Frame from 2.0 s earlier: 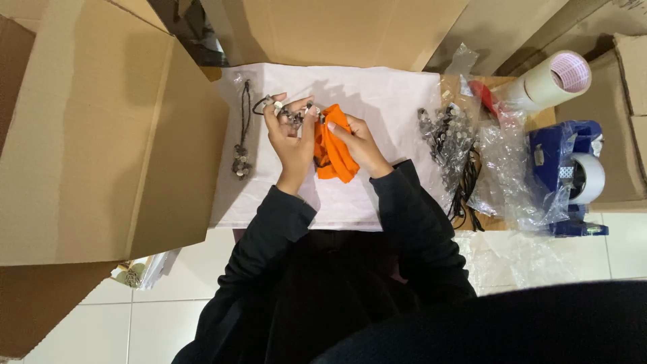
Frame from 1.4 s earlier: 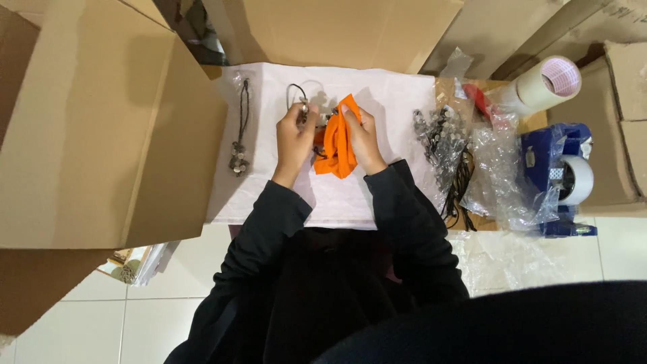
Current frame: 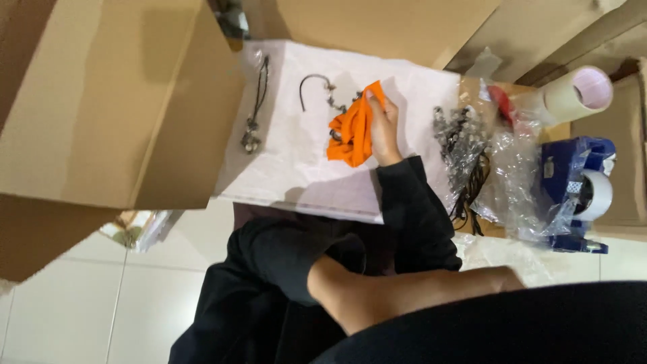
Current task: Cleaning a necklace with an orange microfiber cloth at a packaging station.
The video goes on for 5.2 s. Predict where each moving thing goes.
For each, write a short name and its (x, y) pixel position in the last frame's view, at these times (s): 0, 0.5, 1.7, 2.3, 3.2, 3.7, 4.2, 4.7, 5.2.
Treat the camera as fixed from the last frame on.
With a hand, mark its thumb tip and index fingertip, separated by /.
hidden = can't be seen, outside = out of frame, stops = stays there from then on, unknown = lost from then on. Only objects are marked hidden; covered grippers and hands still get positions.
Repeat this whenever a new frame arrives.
beaded necklace with black cord: (340, 107) (338, 105) (340, 111) (340, 113) (342, 102) (333, 92) (329, 84) (331, 90) (319, 84)
left hand: (408, 316)/(482, 253) (377, 347)/(464, 296) (324, 339)/(384, 285) (337, 278)/(403, 257) (362, 94)/(359, 94) (349, 84)/(350, 80) (336, 74)/(338, 71) (346, 80)/(346, 78) (313, 65)/(309, 64)
right hand: (367, 89)/(365, 103) (366, 90)/(363, 100) (368, 98)/(365, 110) (369, 100)/(364, 111) (384, 89)/(371, 98) (356, 99)/(355, 107) (366, 86)/(365, 104) (353, 100)/(357, 115) (349, 105)/(361, 126)

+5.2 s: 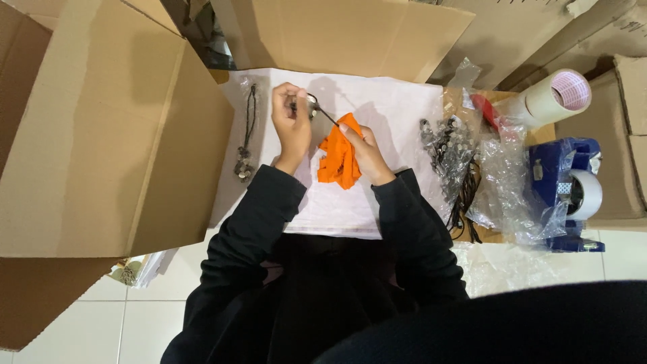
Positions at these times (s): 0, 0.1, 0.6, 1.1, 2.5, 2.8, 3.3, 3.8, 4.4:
orange microfiber cloth: (340, 154) (339, 153) (342, 153) (346, 149) (365, 135) (354, 137) (344, 149) (344, 146) (350, 140)
beaded necklace with black cord: (305, 107) (296, 107) (287, 108) (287, 107) (323, 145) (328, 143) (328, 151) (328, 150) (335, 144)
left hand: (298, 91)/(295, 90) (280, 88)/(276, 84) (264, 87)/(261, 83) (266, 85)/(264, 82) (311, 111)/(309, 109) (339, 111)/(338, 109) (342, 111)/(341, 114) (338, 118)/(345, 105) (345, 120)/(347, 110)
right hand: (335, 124)/(348, 143) (340, 124)/(353, 138) (342, 126)/(348, 142) (359, 118)/(363, 136) (391, 101)/(388, 100) (369, 103)/(370, 99) (343, 117)/(341, 124) (339, 118)/(338, 114) (354, 111)/(350, 101)

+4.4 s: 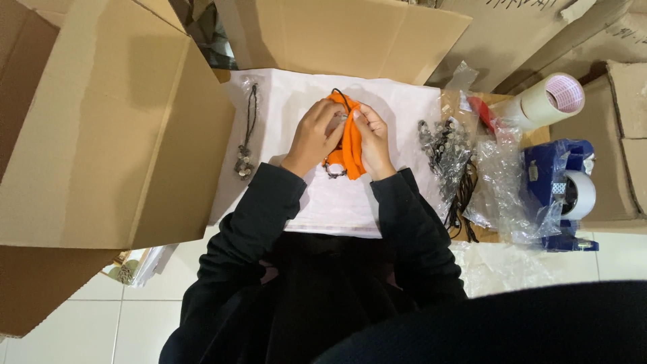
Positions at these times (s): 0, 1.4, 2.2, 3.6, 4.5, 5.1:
orange microfiber cloth: (349, 140) (375, 131) (367, 130) (367, 129) (350, 137) (351, 135)
beaded necklace with black cord: (334, 144) (331, 131) (320, 128) (327, 143) (321, 129) (321, 127)
left hand: (344, 119)/(346, 110) (337, 116)/(341, 109) (319, 99)/(319, 97) (333, 114)/(336, 105) (335, 108)/(340, 108) (340, 109)/(337, 110)
right hand: (352, 111)/(349, 102) (417, 96)/(434, 101) (400, 96)/(403, 91) (407, 96)/(410, 94) (370, 104)/(371, 103) (370, 103)/(371, 109)

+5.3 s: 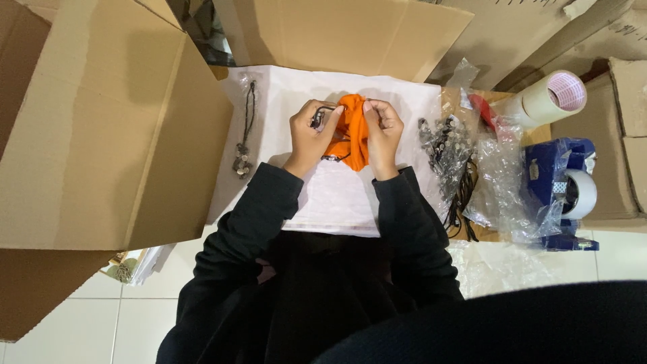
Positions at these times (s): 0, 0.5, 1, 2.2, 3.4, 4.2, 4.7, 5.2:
right hand: (368, 104)/(366, 106) (348, 115)/(348, 110) (374, 100)/(370, 96) (366, 104)/(369, 99) (360, 108)/(364, 101) (347, 117)/(359, 113) (346, 116)/(357, 111) (357, 114)/(367, 112)

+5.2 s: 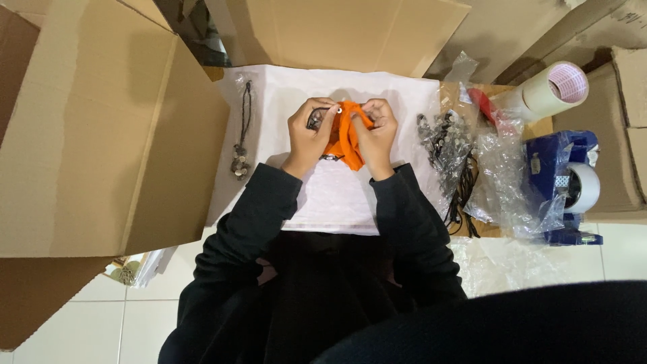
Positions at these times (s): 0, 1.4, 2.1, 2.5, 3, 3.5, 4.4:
beaded necklace with black cord: (316, 122) (322, 125) (322, 123) (322, 126) (313, 120) (312, 120) (332, 130)
left hand: (336, 105)/(332, 111) (343, 111)/(343, 113) (336, 107)/(336, 110) (342, 111)/(340, 112) (329, 101)/(329, 102) (330, 103)/(327, 103) (340, 115)/(348, 103)
right hand: (353, 111)/(363, 109) (346, 112)/(354, 105) (368, 101)/(378, 107) (354, 109)/(359, 107) (369, 103)/(368, 98) (342, 123)/(343, 103) (351, 111)/(355, 103)

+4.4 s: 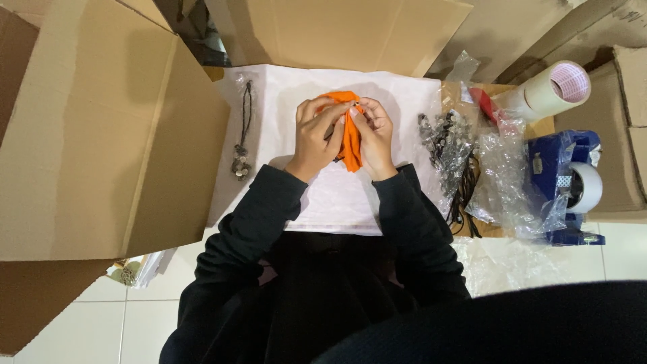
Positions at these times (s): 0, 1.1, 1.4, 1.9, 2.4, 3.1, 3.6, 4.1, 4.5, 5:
orange microfiber cloth: (348, 133) (346, 143) (345, 144) (345, 144) (344, 144) (336, 143) (338, 140) (352, 126) (341, 131) (340, 138)
beaded necklace with black cord: (334, 129) (330, 137) (327, 138) (329, 139) (328, 138) (325, 143) (320, 144) (325, 139) (323, 129) (329, 141)
left hand: (342, 115)/(351, 103) (339, 110)/(341, 111) (339, 108)/(340, 110) (341, 111)/(343, 112) (341, 108)/(342, 108) (330, 104)/(331, 100) (321, 97)/(320, 92) (335, 106)/(335, 101) (330, 112)/(333, 101) (338, 109)/(342, 107)
right hand: (353, 110)/(357, 102) (345, 116)/(346, 114) (345, 114)/(344, 115) (350, 115)/(354, 115) (344, 113)/(338, 116) (341, 116)/(338, 135) (351, 116)/(349, 105) (370, 105)/(364, 91) (342, 117)/(339, 98) (349, 114)/(348, 131)

